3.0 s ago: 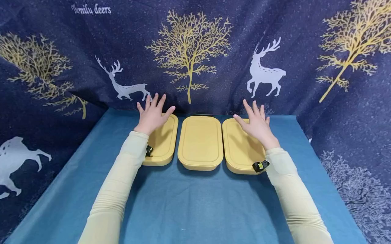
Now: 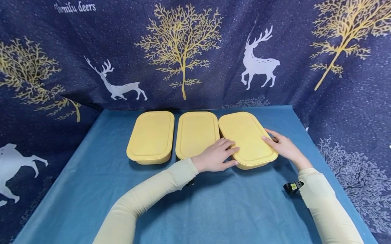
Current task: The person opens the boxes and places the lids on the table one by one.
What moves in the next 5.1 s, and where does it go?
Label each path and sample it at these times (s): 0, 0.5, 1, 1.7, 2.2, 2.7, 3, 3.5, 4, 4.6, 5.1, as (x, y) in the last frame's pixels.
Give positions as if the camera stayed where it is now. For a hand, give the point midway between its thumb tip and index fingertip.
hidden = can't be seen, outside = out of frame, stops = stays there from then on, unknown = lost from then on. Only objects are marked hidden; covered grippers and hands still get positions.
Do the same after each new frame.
yellow plastic box: (246, 146) (246, 147) (247, 147) (249, 145) (251, 146) (251, 145) (252, 145) (253, 145) (254, 144) (254, 142) (256, 141)
yellow plastic lid: (247, 138) (246, 139) (248, 138) (250, 137) (252, 137) (252, 137) (253, 137) (254, 137) (254, 137) (255, 135) (256, 133)
left hand: (239, 156) (230, 140) (229, 139) (233, 143) (229, 135) (229, 137) (231, 141) (229, 134) (227, 134) (228, 137) (230, 139)
right hand: (264, 133) (268, 139) (270, 138) (274, 134) (277, 138) (278, 137) (281, 135) (284, 136) (282, 137) (282, 133) (284, 131)

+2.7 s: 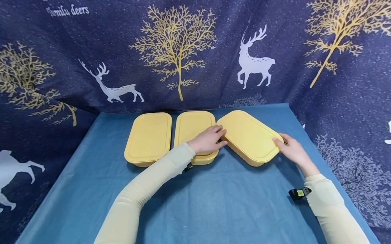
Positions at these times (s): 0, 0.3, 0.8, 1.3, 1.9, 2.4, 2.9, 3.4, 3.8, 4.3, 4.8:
yellow plastic box: (249, 144) (250, 144) (251, 144) (251, 143) (252, 141) (253, 140) (258, 139) (264, 137) stops
yellow plastic lid: (249, 136) (250, 136) (251, 136) (252, 136) (252, 134) (253, 132) (258, 132) (264, 130) stops
left hand: (227, 137) (228, 140) (226, 134) (224, 134) (226, 137) (227, 139) (233, 141) (240, 143) (242, 142) (242, 137) (238, 136)
right hand: (275, 136) (278, 133) (281, 135) (279, 135) (279, 131) (280, 129) (285, 126) (290, 123) stops

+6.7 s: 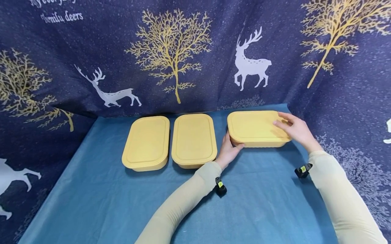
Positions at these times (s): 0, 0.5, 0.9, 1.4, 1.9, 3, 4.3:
right hand: (277, 117) (265, 128) (260, 138) (260, 139) (259, 138) (260, 134) (255, 131)

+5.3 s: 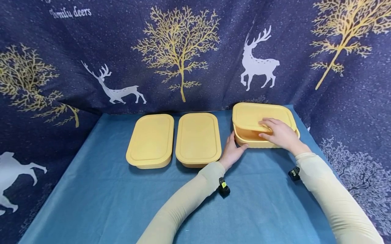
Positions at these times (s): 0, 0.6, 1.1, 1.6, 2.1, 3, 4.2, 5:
yellow plastic lid: (264, 118) (264, 118) (264, 118) (265, 117) (265, 117) (267, 111) (275, 106) (282, 108)
right hand: (259, 129) (259, 128) (260, 127) (260, 125) (261, 122) (265, 114) (275, 107) (291, 105)

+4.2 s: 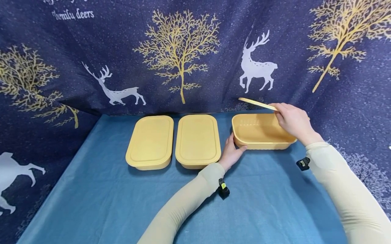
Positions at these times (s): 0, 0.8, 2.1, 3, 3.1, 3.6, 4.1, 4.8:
yellow plastic lid: (273, 108) (280, 109) (293, 124) (291, 152) (290, 156) (287, 166) (284, 173) (282, 176)
right hand: (273, 109) (289, 107) (305, 112) (294, 134) (293, 136) (288, 143) (281, 150) (276, 153)

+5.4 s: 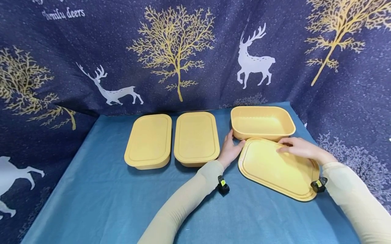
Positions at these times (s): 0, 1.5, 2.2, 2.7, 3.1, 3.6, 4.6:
left hand: (238, 134) (240, 136) (249, 135) (224, 119) (198, 113) (184, 119) (181, 127)
right hand: (276, 148) (278, 148) (281, 138) (269, 120) (250, 112) (235, 122) (213, 134)

